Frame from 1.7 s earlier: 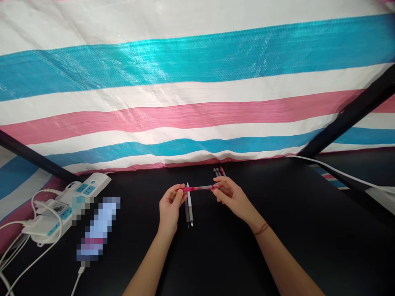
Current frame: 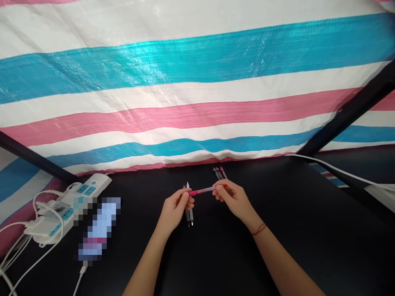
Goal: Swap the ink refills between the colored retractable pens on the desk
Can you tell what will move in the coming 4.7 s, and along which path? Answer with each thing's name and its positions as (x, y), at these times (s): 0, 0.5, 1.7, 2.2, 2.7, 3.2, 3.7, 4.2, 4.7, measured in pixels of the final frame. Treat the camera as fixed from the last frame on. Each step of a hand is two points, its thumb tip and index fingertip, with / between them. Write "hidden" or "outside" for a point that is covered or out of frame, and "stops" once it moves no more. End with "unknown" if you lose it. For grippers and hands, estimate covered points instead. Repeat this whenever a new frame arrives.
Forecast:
red retractable pen: (202, 191) (207, 187) (213, 207) (212, 204) (213, 207) (212, 204) (213, 206) (192, 190) (235, 178)
white retractable pen: (191, 209) (191, 209) (191, 209) (191, 209) (191, 209) (191, 209) (191, 209) (191, 209) (191, 196)
left hand: (191, 193)/(192, 190) (199, 201)/(200, 193) (216, 210)/(216, 210) (215, 210)/(214, 210) (217, 211)/(215, 210) (216, 211)/(215, 210) (217, 212)/(215, 211) (204, 199)/(199, 201) (194, 203)/(197, 202)
right hand: (216, 185)/(214, 191) (221, 180)/(219, 184) (212, 189)/(211, 182) (211, 189)/(209, 182) (211, 190)/(209, 183) (212, 189)/(210, 181) (213, 190)/(211, 182) (202, 203)/(201, 205) (235, 183)/(238, 189)

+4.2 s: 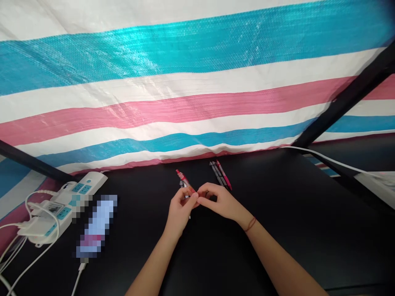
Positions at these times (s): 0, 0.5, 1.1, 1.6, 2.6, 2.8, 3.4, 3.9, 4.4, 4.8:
red retractable pen: (188, 185) (231, 171) (226, 174) (223, 167) stops
white retractable pen: (186, 197) (187, 191) (187, 187) (207, 193) (203, 185) (203, 185) (202, 187) (201, 185) (202, 184) (204, 179)
gray retractable pen: (181, 184) (181, 184) (178, 186) (188, 200) stops
left hand: (200, 193)/(196, 196) (191, 198)/(193, 196) (188, 199)/(191, 196) (199, 204)/(208, 198) (185, 191)/(186, 199) (185, 192)/(187, 198) (185, 191)/(187, 197) (186, 190)/(187, 199) (185, 190)/(188, 197) (182, 189)/(186, 190)
right hand: (198, 198)/(197, 199) (231, 176)/(234, 182) (229, 175)/(230, 180) (206, 181)/(211, 191) (216, 175)/(214, 179) (214, 179)/(216, 182) (217, 176)/(217, 185) (215, 179)/(213, 183) (217, 177)/(219, 179) (228, 169)/(228, 170)

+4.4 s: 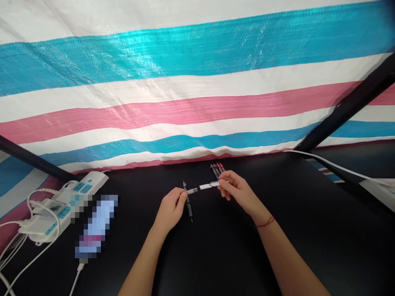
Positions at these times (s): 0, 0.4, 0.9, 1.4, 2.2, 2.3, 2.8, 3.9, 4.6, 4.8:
white retractable pen: (203, 187) (205, 181) (196, 188) (195, 187) (205, 185) (203, 185) (201, 187) stops
left hand: (186, 192)/(188, 200) (183, 191)/(187, 192) (185, 192)/(189, 190) (184, 191)/(187, 188) (184, 191)/(187, 188) (185, 192)/(188, 188) (187, 193)/(190, 189) (184, 191)/(187, 188) stops
right hand: (218, 180)/(221, 182) (230, 172)/(229, 173) (239, 176)/(236, 173) (235, 174)/(234, 174) (225, 174)/(227, 176) (222, 176)/(223, 178) (215, 180)/(215, 182) (215, 183)/(215, 183) (213, 187)/(213, 183) (213, 186)/(214, 190)

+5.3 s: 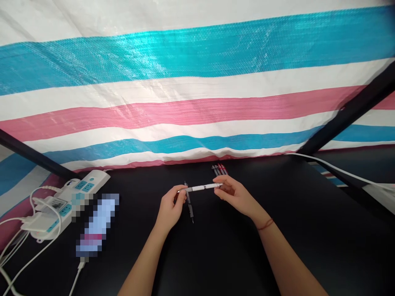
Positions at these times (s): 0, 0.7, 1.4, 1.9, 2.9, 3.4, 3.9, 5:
white retractable pen: (200, 187) (201, 191) (208, 194) (211, 195) (210, 200) (211, 201) stops
left hand: (184, 191)/(188, 189) (185, 191)/(189, 192) (206, 207)/(208, 195) (209, 206)/(211, 201) (210, 208)/(211, 203) stops
right hand: (214, 189)/(213, 185) (213, 187)/(217, 196) (213, 184)/(219, 171) (211, 186)/(214, 173) (210, 189)/(211, 176) (210, 189)/(212, 177) stops

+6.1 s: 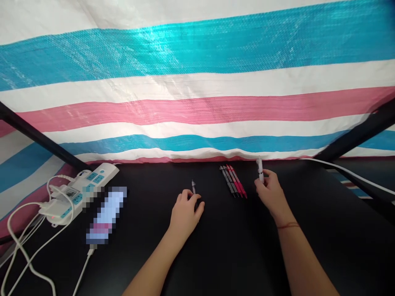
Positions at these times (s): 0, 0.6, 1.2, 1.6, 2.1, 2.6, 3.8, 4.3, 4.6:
white retractable pen: (261, 177) (242, 179) (246, 181) stops
gray retractable pen: (194, 191) (199, 197) (212, 196) (210, 191) stops
left hand: (201, 202)/(201, 198) (196, 203)/(202, 202) (207, 202)/(208, 196) (197, 193)/(200, 186) (194, 192)/(196, 194) stops
right hand: (256, 180)/(258, 171) (247, 182)/(243, 178) (220, 184)/(227, 197) (224, 178)/(228, 195) (223, 181)/(228, 197) (224, 183)/(224, 190) stops

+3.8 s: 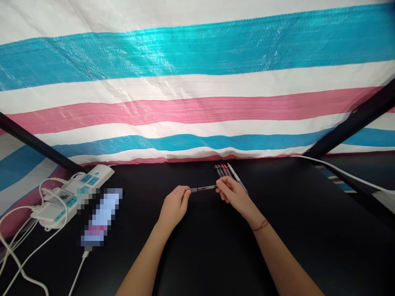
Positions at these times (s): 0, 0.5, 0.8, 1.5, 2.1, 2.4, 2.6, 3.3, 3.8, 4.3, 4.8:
right hand: (217, 181)/(219, 188) (216, 182)/(218, 187) (217, 180)/(218, 186) (219, 179)/(218, 183) (218, 181)/(219, 184) (232, 173)/(231, 175) (235, 174)/(234, 175) (233, 175)/(233, 176) (227, 176)/(227, 177) (219, 180)/(218, 180) (222, 180)/(218, 178)

